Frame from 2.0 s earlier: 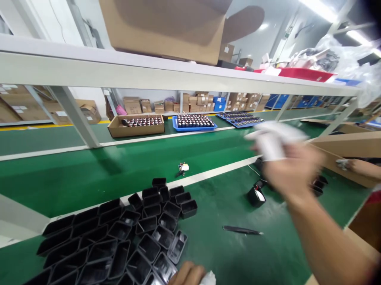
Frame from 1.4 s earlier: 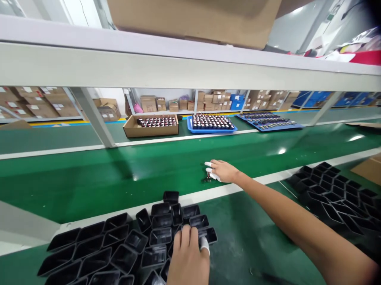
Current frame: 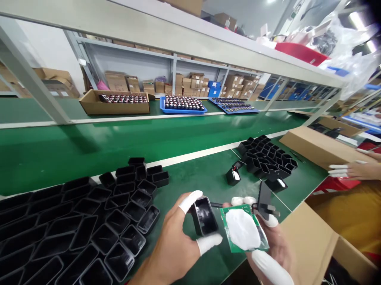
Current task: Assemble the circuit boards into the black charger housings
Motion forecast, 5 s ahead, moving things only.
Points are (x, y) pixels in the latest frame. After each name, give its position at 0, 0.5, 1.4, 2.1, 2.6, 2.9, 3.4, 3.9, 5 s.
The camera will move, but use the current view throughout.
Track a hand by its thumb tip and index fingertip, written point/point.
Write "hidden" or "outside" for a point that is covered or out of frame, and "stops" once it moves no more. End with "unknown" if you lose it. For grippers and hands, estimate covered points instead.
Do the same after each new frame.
green circuit board with white pad and wired black cap: (243, 229) (230, 222) (222, 228) (219, 223) (220, 223) (218, 224) (212, 225) (217, 224) (220, 227)
black charger housing: (204, 216) (195, 219) (206, 223) (206, 223) (207, 221) (205, 222) (205, 222) (211, 223) (214, 226)
left hand: (215, 237)/(199, 196) (214, 241)/(194, 201) (214, 240)/(216, 201) (213, 242)/(216, 201) (216, 241)/(220, 204) (213, 243)/(217, 203) (209, 238)/(217, 202) (209, 238)/(214, 202) (214, 239)/(214, 207)
right hand: (258, 255)/(247, 208) (240, 251)/(247, 209) (226, 268)/(237, 209) (221, 255)/(229, 209) (219, 258)/(229, 209) (218, 259)/(226, 208) (211, 263)/(221, 201) (216, 225)/(205, 205) (220, 229)/(213, 208)

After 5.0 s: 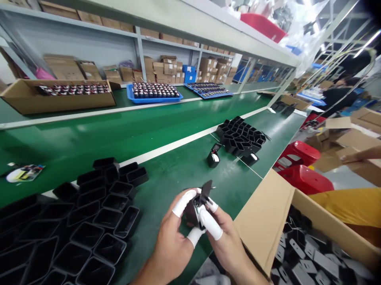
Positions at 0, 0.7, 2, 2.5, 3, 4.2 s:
green circuit board with white pad and wired black cap: (200, 212) hidden (253, 157) stops
black charger housing: (195, 213) (216, 206) (251, 159) stops
green circuit board with white pad and wired black cap: (25, 173) (25, 173) (25, 173) (92, 147) (121, 142) (253, 222)
black charger housing: (127, 222) (127, 222) hidden hidden (163, 223) (212, 230)
left hand: (197, 224)/(194, 194) (205, 225)/(201, 195) (138, 235)/(155, 221) unknown
right hand: (201, 214)/(194, 195) (226, 196)/(217, 202) (184, 151)/(180, 140) (112, 153)/(113, 148) (185, 154)/(181, 151) (268, 247)/(252, 183)

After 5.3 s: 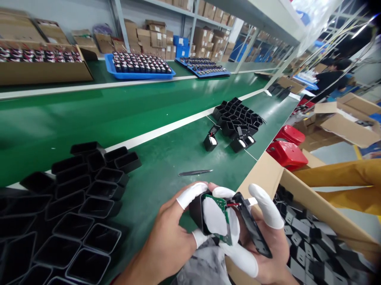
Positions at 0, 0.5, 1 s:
green circuit board with white pad and wired black cap: (217, 218) (216, 219) (207, 211)
right hand: (231, 249)/(255, 195) (226, 242)/(244, 188) unknown

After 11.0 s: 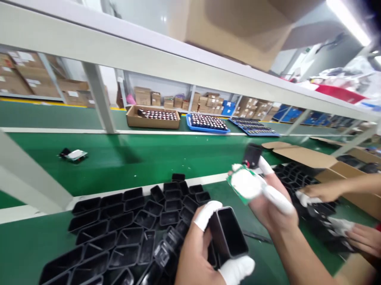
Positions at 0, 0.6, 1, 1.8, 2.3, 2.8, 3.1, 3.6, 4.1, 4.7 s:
green circuit board with white pad and wired black cap: (245, 183) (331, 277) (300, 267) (288, 263) (276, 271) (288, 270) (285, 263) (294, 274) (296, 281) (286, 270)
black charger housing: (229, 234) (247, 255) (248, 254) (249, 255) (252, 260) (251, 263) (253, 258) (254, 263) (256, 268) (257, 263)
left hand: (240, 236)/(229, 208) outside/(244, 227) outside/(246, 228) (284, 284)/(249, 229) (278, 284)/(264, 235) outside/(252, 233) outside/(243, 229) (263, 284)/(246, 229) (261, 283)/(248, 231) (244, 269)/(251, 232)
right hand: (260, 180)/(250, 151) outside/(307, 215) outside/(327, 228) outside/(314, 234) outside/(274, 241) outside/(294, 237) outside/(262, 221) (269, 259)/(243, 227) (271, 264)/(243, 236) outside/(263, 254)

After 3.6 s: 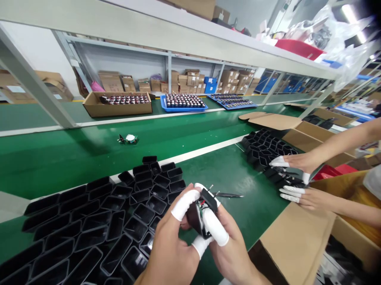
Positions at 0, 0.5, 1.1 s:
left hand: (207, 230)/(198, 192) (206, 230)/(200, 193) (194, 224)/(198, 193)
right hand: (205, 211)/(193, 191) (206, 214)/(190, 198) (207, 240)/(201, 208)

